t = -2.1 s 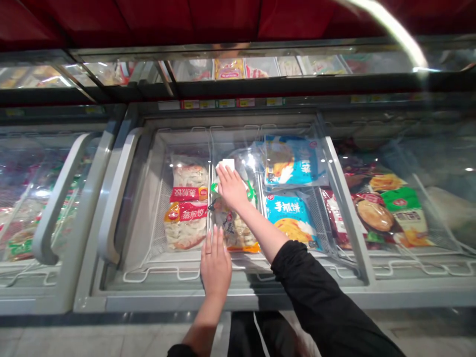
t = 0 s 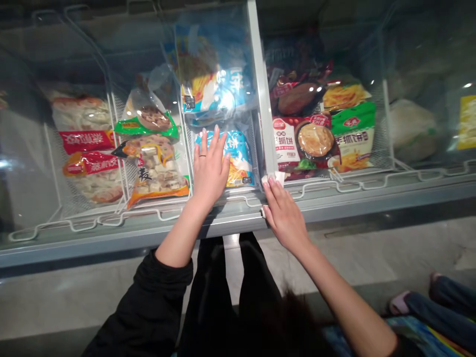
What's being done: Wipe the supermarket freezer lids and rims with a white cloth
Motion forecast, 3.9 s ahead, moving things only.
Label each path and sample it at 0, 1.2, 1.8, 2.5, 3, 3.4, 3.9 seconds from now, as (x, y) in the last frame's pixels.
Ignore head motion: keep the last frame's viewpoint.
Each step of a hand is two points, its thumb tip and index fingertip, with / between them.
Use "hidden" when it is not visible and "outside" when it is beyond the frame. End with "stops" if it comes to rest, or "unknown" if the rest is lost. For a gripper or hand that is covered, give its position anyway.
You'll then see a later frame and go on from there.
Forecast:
white cloth: (274, 182) (277, 197) (275, 62) (258, 53) (278, 94) (302, 159) (330, 104)
left hand: (227, 157)/(228, 134) (223, 155)/(228, 130) (220, 156)/(226, 133) (221, 160)/(225, 131) (221, 159)/(227, 129) (232, 157)/(231, 133) (249, 168)/(246, 145)
right hand: (267, 205)/(268, 180) (276, 190)/(278, 165) (260, 86)/(262, 62) (256, 47)/(261, 29) (264, 124)/(275, 89) (293, 180)/(304, 152) (307, 124)/(319, 95)

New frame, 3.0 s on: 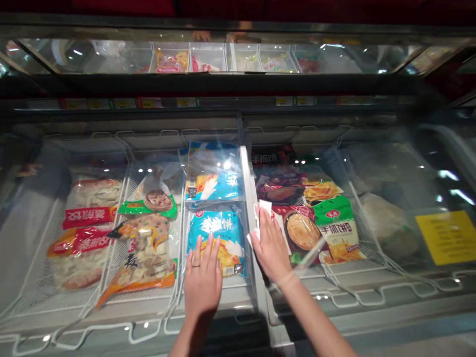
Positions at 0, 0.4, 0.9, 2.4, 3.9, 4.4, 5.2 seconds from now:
white cloth: (264, 210) (290, 271) (307, 218) (266, 257) (375, 214) (275, 187) (365, 177)
left hand: (212, 263)/(219, 239) (223, 265)/(223, 241) (239, 279)/(236, 253) (240, 279)/(236, 253) (265, 211)/(264, 190) (255, 203)/(253, 185) (255, 203)/(252, 186)
right hand: (253, 232)/(261, 207) (284, 293)/(290, 267) (291, 232)/(298, 210) (264, 286)/(258, 258) (357, 226)/(366, 206) (271, 206)/(266, 187) (352, 187)/(355, 172)

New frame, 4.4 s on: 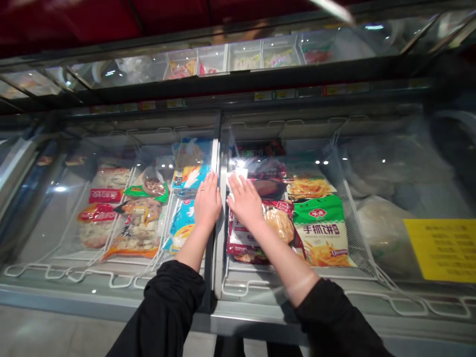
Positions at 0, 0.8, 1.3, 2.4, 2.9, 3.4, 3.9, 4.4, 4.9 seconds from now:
white cloth: (238, 177) (337, 171) (230, 167) (292, 180) (422, 177) (308, 188) (404, 204) (311, 259) (355, 246)
left hand: (216, 189)/(218, 174) (216, 190)/(217, 175) (217, 189)/(219, 174) (278, 222)/(279, 200) (286, 224)/(290, 202) (284, 224)/(287, 204) (285, 224)/(285, 204) (291, 255)/(295, 233) (279, 265)/(280, 241)
right hand: (232, 194)/(231, 177) (321, 181)/(329, 166) (227, 183)/(222, 169) (286, 199)/(284, 180) (407, 191)/(412, 170) (303, 209)/(296, 188) (383, 214)/(390, 194) (308, 289)/(298, 261) (331, 259)/(342, 235)

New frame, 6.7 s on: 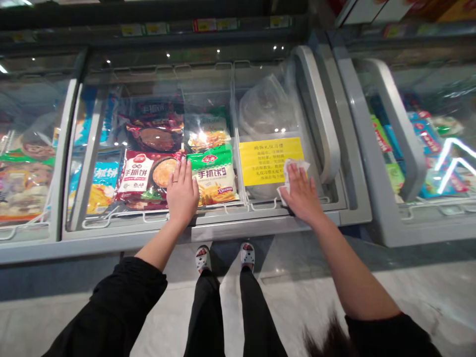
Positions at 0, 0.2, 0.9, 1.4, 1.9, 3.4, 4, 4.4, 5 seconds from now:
white cloth: (295, 172) (309, 173) (248, 180) (302, 147) (229, 147) (255, 101) (270, 107) (231, 90) (254, 97)
left hand: (195, 180)/(191, 160) (195, 180)/(191, 160) (193, 180)/(191, 161) (194, 180)/(191, 160) (193, 180)/(191, 161) (184, 141)/(179, 119) (185, 142)/(182, 121) (184, 142)/(181, 120) (181, 142)/(177, 118)
right hand: (281, 188)/(288, 165) (295, 189)/(308, 165) (240, 204)/(240, 178) (283, 160)/(299, 138) (223, 168)/(221, 145) (242, 115)/(250, 96) (260, 122)/(266, 101) (219, 106)/(225, 89) (243, 113)/(250, 90)

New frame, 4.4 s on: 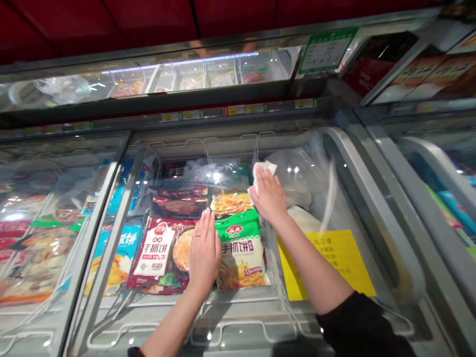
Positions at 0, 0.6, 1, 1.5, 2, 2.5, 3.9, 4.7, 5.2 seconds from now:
white cloth: (264, 172) (290, 181) (231, 222) (338, 244) (365, 295) (272, 297) (331, 209) (400, 233) (347, 136)
left hand: (215, 233)/(215, 211) (213, 234)/(210, 211) (213, 233)/(212, 211) (245, 262)/(245, 238) (282, 316)/(276, 283) (258, 323)/(250, 291) (264, 310)/(258, 281) (359, 279)/(350, 246) (336, 260)/(326, 230)
right hand: (252, 187)/(256, 169) (278, 196)/(285, 173) (229, 251)/(220, 225) (329, 270)/(326, 241) (359, 324)/(351, 291) (280, 337)/(264, 305) (318, 224)/(320, 204) (385, 243)/(392, 218) (345, 147)/(344, 134)

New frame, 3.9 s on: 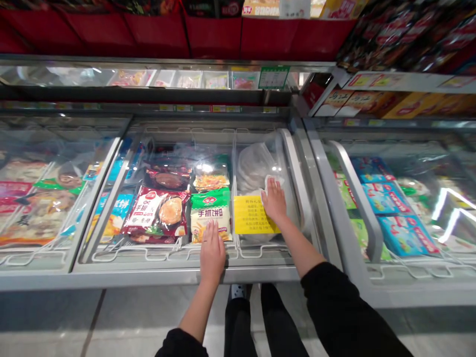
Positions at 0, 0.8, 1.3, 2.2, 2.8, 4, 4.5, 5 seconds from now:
white cloth: (273, 182) (306, 195) (291, 135) (302, 186) (286, 131) (301, 173) (294, 158) hidden
left hand: (218, 239)/(217, 222) (275, 218)/(274, 199) (267, 210)/(265, 193) (274, 193)/(279, 177) (271, 165)/(275, 148) (287, 187)/(288, 177) (287, 191)/(287, 181) (280, 191)/(279, 179)
right hand: (263, 192)/(268, 179) (297, 201)/(304, 186) (288, 142)/(290, 134) (296, 194)/(302, 182) (285, 134)/(285, 130) (309, 173)/(301, 163) (294, 170)/(286, 160) unknown

